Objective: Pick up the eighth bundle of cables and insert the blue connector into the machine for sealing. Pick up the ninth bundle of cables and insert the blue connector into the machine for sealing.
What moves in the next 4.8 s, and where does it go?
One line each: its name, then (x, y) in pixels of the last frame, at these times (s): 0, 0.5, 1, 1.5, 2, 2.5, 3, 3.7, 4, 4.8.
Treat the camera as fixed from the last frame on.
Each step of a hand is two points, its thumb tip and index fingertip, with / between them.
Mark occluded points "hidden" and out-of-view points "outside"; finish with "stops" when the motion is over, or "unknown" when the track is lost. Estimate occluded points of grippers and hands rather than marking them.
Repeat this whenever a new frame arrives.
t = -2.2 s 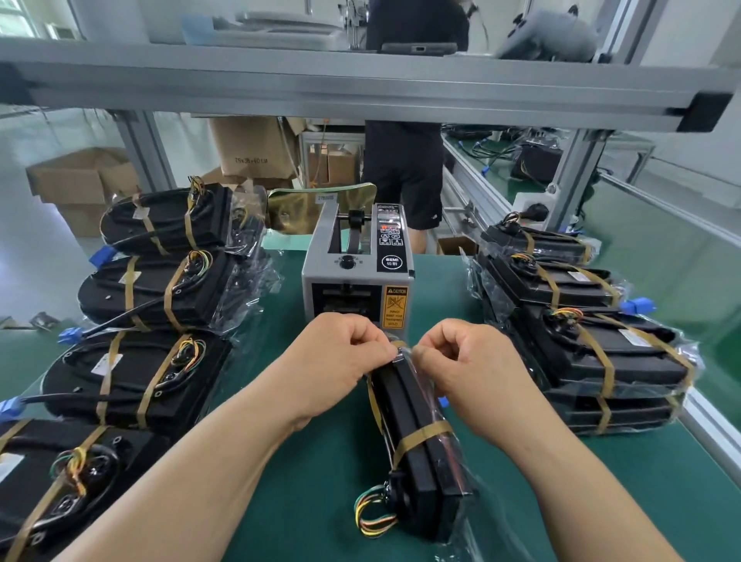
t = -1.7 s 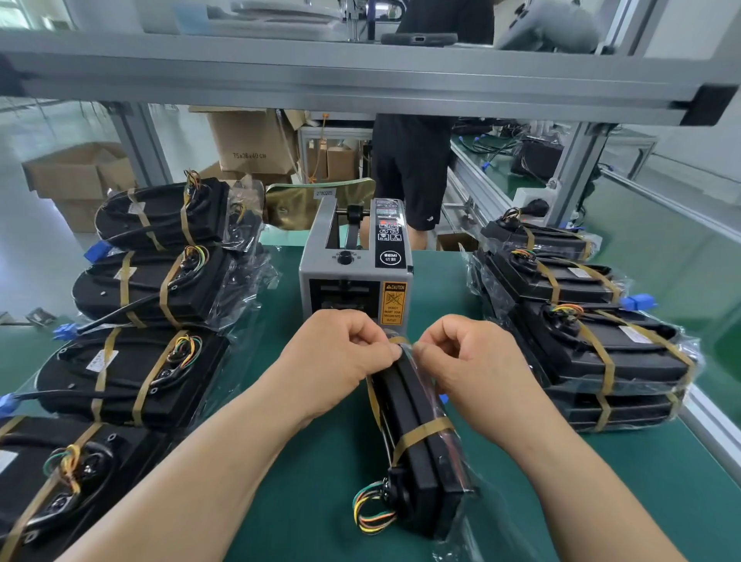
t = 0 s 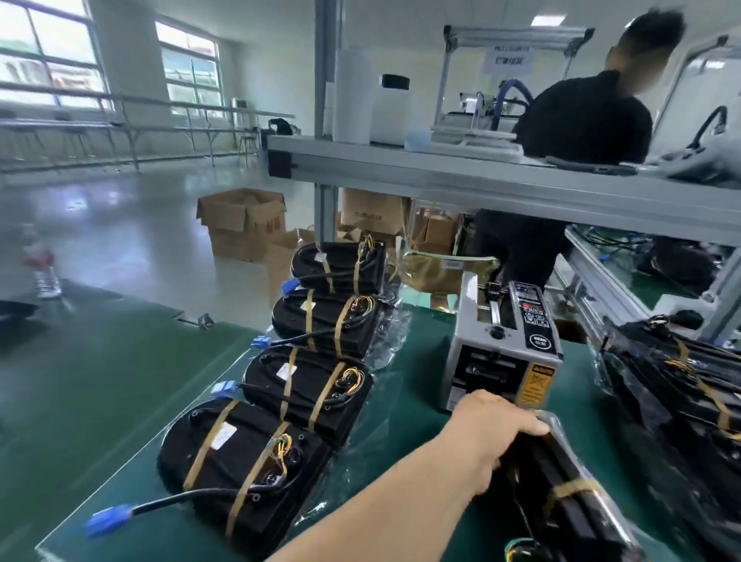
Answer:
black taped lamp unit with cable and blue connector: hidden hidden hidden hidden (315, 356) (305, 371) (272, 366) stops
black taped lamp unit with cable and blue connector: outside outside outside outside outside outside outside outside outside (671, 515)

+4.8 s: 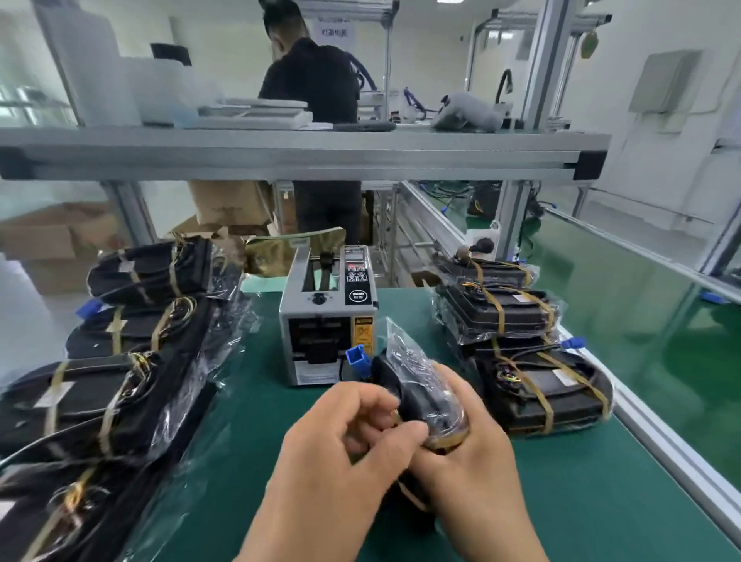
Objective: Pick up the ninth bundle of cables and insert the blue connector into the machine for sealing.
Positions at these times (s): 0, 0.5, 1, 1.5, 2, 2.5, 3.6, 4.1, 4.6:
black taped lamp unit with cable and blue connector: (417, 411) (394, 414) (386, 447) (395, 450) (403, 436) (419, 406) (393, 429) (418, 418) (406, 435)
left hand: (427, 450)/(408, 404) (378, 409)/(368, 430) (361, 379)/(355, 323) (404, 358)/(391, 370) (405, 350)/(396, 334) (398, 374)/(403, 351) (365, 378)/(361, 401) (398, 385)/(395, 372) (382, 379)/(378, 392)
right hand: (387, 452)/(411, 372) (358, 455)/(400, 364) (379, 477)/(376, 393) (384, 480)/(371, 397) (401, 472)/(387, 387) (406, 446)/(407, 365) (395, 469)/(390, 387) (399, 456)/(394, 384) (383, 473)/(393, 379)

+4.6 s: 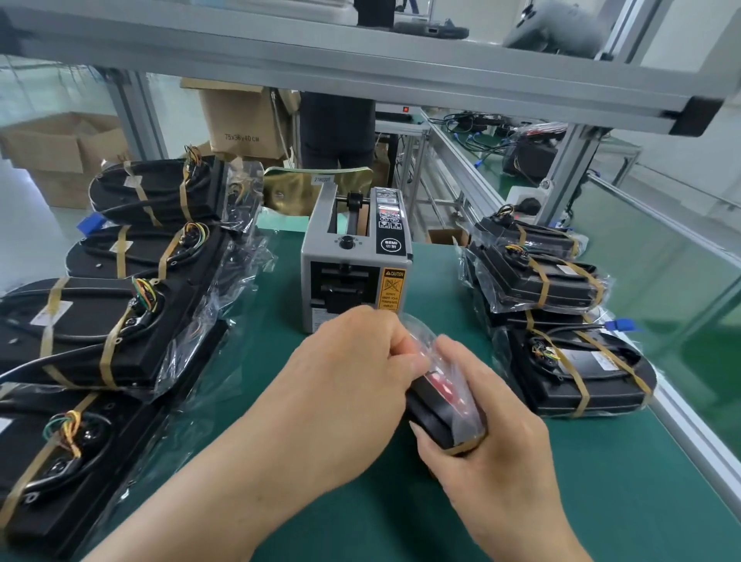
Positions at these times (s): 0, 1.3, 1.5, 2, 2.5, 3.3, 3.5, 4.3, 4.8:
black taped lamp unit with cable and blue connector: (443, 408) (462, 389) (459, 388) (455, 394) (453, 391) (463, 399) (464, 398) (459, 396) (447, 398)
left hand: (425, 345)/(422, 358) (346, 305)/(345, 314) (340, 297)/(338, 302) (350, 285)/(342, 288) (395, 304)/(393, 312) (452, 336)/(445, 349) (455, 342)/(442, 353) (464, 344)/(419, 332) (431, 306)/(407, 334)
right hand: (407, 441)/(434, 344) (427, 434)/(455, 348) (419, 439)/(449, 348) (415, 438)/(443, 351) (420, 436)/(442, 356) (421, 430)/(444, 353) (424, 433)/(441, 354) (420, 435)/(442, 355) (417, 437)/(442, 351)

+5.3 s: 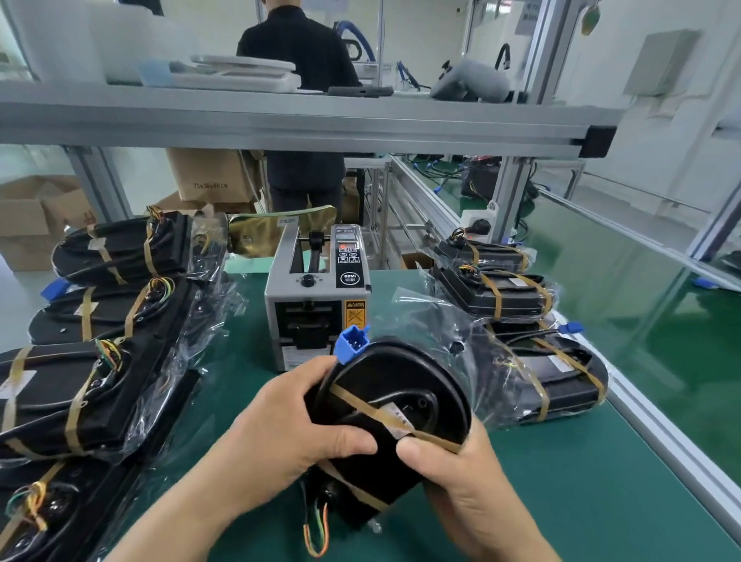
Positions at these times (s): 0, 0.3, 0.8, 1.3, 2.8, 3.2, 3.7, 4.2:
black taped lamp unit with cable and blue connector: (388, 423) (370, 439) (394, 442) hidden (389, 466) (394, 467) (394, 467) (389, 464)
left hand: (381, 448)/(370, 375) (358, 473)/(363, 384) (378, 490)/(387, 393) unknown
right hand: (385, 466)/(385, 381) (418, 434)/(415, 372) (436, 415)/(421, 406) unknown

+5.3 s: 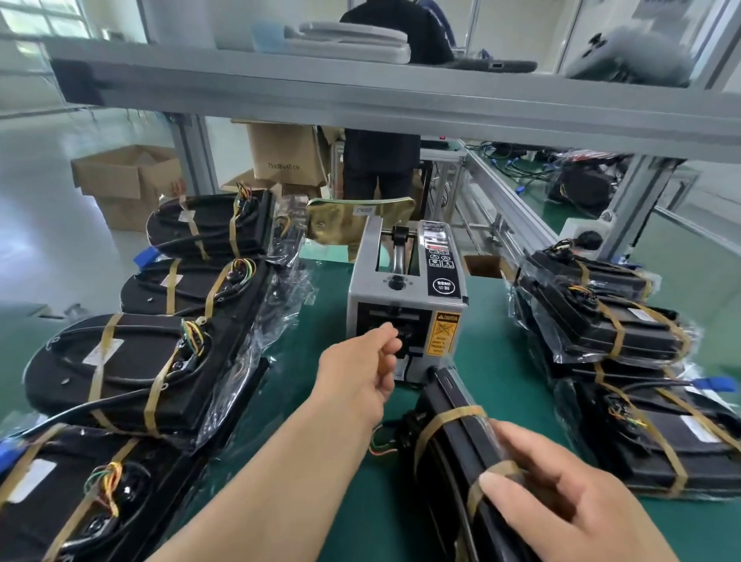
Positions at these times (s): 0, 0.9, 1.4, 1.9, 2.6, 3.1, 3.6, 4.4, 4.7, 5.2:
black taped lamp unit with cable and blue connector: (469, 475) (472, 494) (470, 493) (468, 495) (466, 486) (512, 506) (533, 466) (573, 506) (560, 510) (562, 510)
left hand: (394, 330)/(397, 335) (435, 372)/(437, 397) (438, 370)/(433, 393) (438, 373)/(428, 380) (435, 355)/(424, 388) (391, 341)/(398, 360) (391, 326)/(390, 330) (565, 454)/(536, 456) (554, 446)/(528, 456) (552, 446)/(527, 456)
right hand: (472, 489)/(473, 435) (470, 488)/(470, 428) (472, 484)/(469, 419) (471, 488)/(469, 420) (467, 470)/(473, 398) (450, 455)/(471, 446) (493, 502)/(534, 423) outside/(576, 493) outside/(566, 497) outside/(568, 503)

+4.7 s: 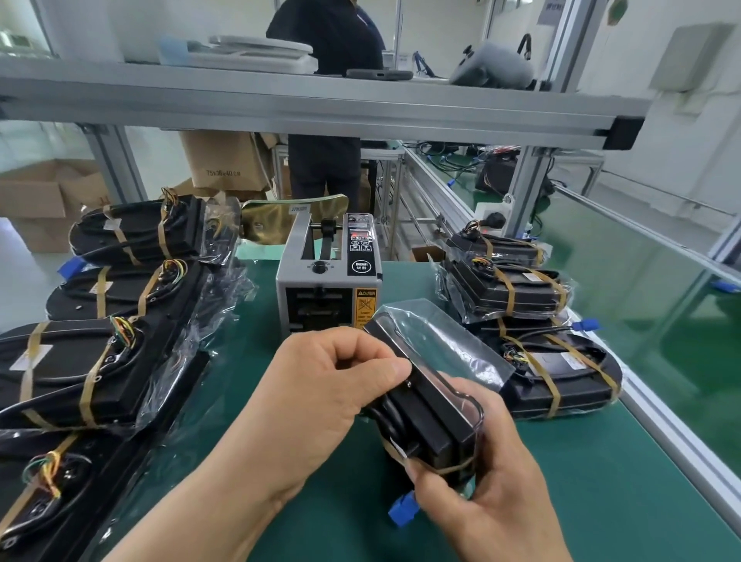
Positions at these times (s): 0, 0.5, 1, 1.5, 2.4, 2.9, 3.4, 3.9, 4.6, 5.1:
black taped lamp unit with cable and blue connector: (425, 411) (427, 412) (429, 413) (436, 417) (415, 418) (400, 442) (404, 445) (379, 426) (389, 427) (391, 441)
left hand: (415, 365)/(401, 377) (418, 367)/(401, 377) (408, 347)/(386, 355) (436, 382)/(389, 347) (378, 418)/(388, 331) (371, 433)/(406, 383) (366, 438)/(411, 388) (317, 322)/(322, 325) (309, 310)/(307, 311) (414, 427)/(408, 448)
right hand: (408, 478)/(420, 396) (409, 479)/(421, 400) (409, 482)/(422, 403) (406, 488)/(434, 404) (408, 509)/(402, 467) (436, 463)/(439, 434) (448, 407)/(461, 414) (414, 471)/(437, 455) (411, 461)/(446, 456) (428, 446)/(450, 468)

